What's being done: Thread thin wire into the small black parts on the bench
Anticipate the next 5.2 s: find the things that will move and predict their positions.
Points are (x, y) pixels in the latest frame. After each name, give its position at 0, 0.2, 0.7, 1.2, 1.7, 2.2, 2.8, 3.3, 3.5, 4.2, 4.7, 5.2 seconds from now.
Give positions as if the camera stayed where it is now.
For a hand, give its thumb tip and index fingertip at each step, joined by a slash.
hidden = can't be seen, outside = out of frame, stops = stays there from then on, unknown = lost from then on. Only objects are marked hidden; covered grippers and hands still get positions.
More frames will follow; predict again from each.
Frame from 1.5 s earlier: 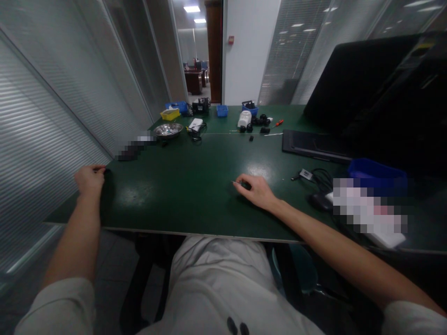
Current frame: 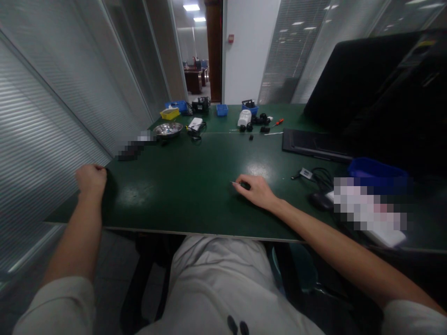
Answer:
small black part: (106, 169) (105, 169) (106, 171) (105, 172) (141, 169) (230, 184) (228, 186) (231, 187) (231, 187) (230, 184) (231, 185) (227, 181)
left hand: (106, 169)/(104, 170) (107, 168)/(105, 170) (106, 171)/(104, 173) (107, 171)/(106, 173) (143, 170)/(141, 167) (233, 185)/(232, 185) (227, 187)/(234, 184) (229, 189)/(232, 186) (229, 190)/(232, 186) (228, 186)/(234, 184) (230, 187)/(235, 185) (228, 181)/(230, 180)

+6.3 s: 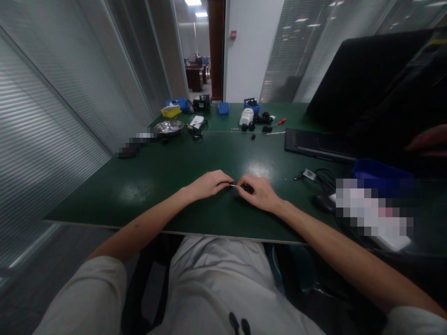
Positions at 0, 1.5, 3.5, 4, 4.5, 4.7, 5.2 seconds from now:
small black part: (230, 183) (109, 170) (113, 169) (136, 171) (162, 172) (173, 173) (232, 190)
left hand: (230, 186)/(236, 184) (107, 168)/(107, 166) (113, 168)/(109, 168) unknown

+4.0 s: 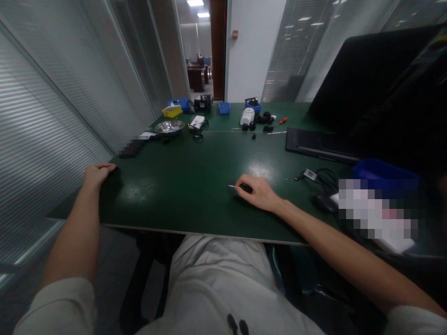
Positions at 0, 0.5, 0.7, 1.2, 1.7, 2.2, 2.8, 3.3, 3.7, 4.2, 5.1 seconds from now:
small black part: (137, 170) (162, 172) (173, 172) (232, 190) (230, 190) (231, 189) (230, 188) (227, 182) (225, 180) (231, 186) (105, 168)

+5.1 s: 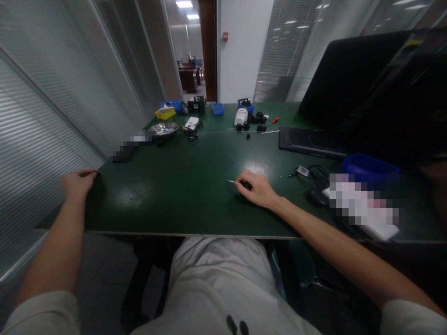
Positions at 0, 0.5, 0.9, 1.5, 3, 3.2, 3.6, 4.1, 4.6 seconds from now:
small black part: (97, 173) (92, 173) (92, 173) (94, 173) hidden hidden (168, 174) (224, 187) (223, 186)

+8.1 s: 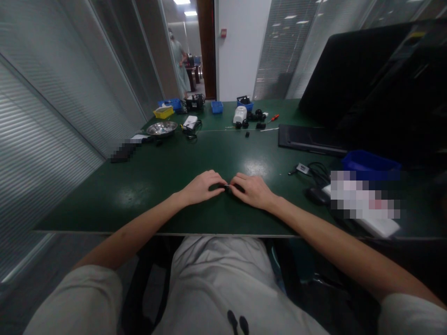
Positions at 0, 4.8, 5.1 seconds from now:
small black part: (226, 188) (110, 167) (128, 153)
left hand: (223, 190)/(227, 187) (111, 167)/(106, 170) (139, 152)/(137, 151)

